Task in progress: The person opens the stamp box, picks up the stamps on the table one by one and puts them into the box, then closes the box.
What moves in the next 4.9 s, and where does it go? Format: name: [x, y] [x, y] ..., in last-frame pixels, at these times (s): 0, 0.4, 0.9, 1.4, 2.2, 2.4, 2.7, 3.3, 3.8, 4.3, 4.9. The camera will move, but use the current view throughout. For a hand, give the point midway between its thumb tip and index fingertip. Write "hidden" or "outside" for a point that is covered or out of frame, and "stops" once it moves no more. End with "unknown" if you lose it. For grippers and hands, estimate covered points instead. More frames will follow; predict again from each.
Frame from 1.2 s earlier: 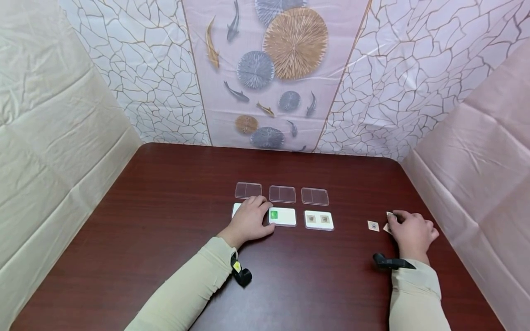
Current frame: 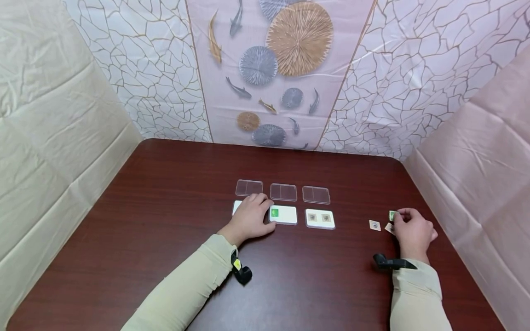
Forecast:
green stamp: [393, 215] [389, 208] [364, 204] [330, 203] [292, 210] [290, 212] stops
left hand: [279, 212] [279, 213] [279, 212] [279, 213] [279, 212] [279, 212] [279, 212] [279, 213] [279, 212] [265, 209] [248, 208]
right hand: [402, 213] [399, 203] [373, 200] [338, 199] [298, 206] [295, 208] [293, 209] [294, 211] [294, 210] [316, 206] [357, 209]

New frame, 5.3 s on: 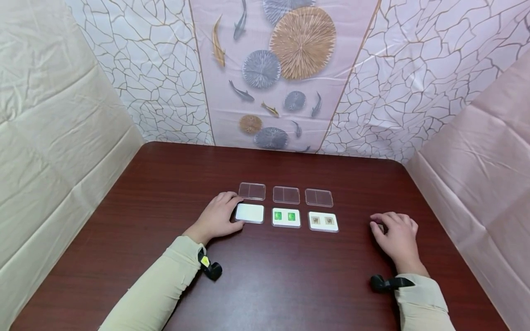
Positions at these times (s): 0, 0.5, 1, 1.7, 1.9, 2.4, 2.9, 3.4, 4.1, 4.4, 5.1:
beige stamp: [377, 226] [376, 225] [376, 226] [378, 221] [370, 218] [340, 208] [300, 205] [266, 209] [249, 208] [245, 208] hidden
right hand: [375, 220] [379, 224] [380, 224] [381, 219] [376, 216] [345, 204] [306, 201] [272, 203] [252, 205] [251, 206] [248, 207]

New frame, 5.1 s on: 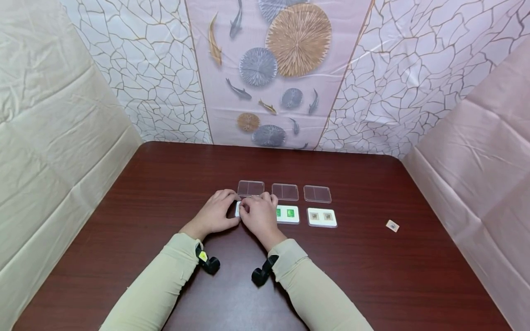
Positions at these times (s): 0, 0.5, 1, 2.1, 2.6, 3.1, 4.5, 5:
beige stamp: [393, 225] [393, 225] [393, 225] hidden [392, 224] [388, 217] [287, 188] [259, 201]
right hand: [247, 205] [247, 204] [265, 200] [392, 216] [395, 221] [393, 212] [291, 182] [262, 197]

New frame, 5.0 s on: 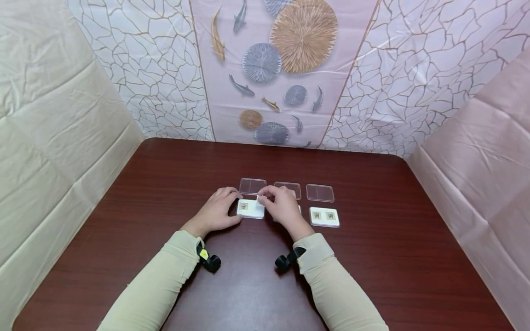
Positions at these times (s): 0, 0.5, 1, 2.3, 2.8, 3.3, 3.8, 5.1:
clear plastic lid: [253, 187] [253, 187] [253, 187] [253, 187] [254, 186] [253, 200] [253, 206] [255, 206]
right hand: [264, 196] [259, 202] [259, 203] [260, 187] [260, 189] [259, 199] [259, 207] [259, 210]

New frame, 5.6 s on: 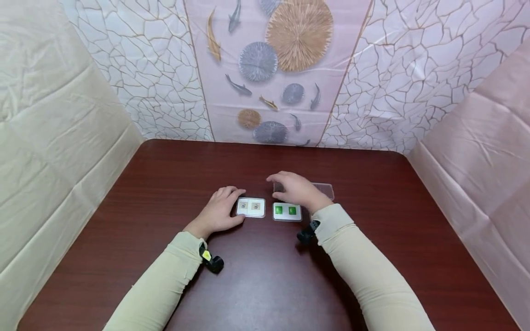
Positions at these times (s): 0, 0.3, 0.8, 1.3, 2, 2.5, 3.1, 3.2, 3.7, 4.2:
clear plastic lid: [286, 189] [286, 189] [288, 189] [287, 203] [287, 211] stops
left hand: [250, 203] [262, 203] [277, 207] [278, 207] [280, 209] stops
right hand: [275, 188] [288, 188] [290, 191] [291, 203] [291, 211] [292, 213] [292, 215] stops

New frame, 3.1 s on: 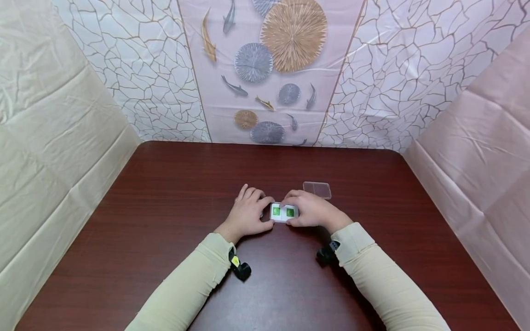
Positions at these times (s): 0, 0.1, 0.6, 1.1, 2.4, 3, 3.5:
clear plastic lid: [317, 189] [317, 189] [317, 189] [317, 189] [319, 193] [320, 212] [322, 213]
right hand: [289, 214] [289, 214] [288, 215] [289, 216] [319, 194] [319, 210] [321, 214]

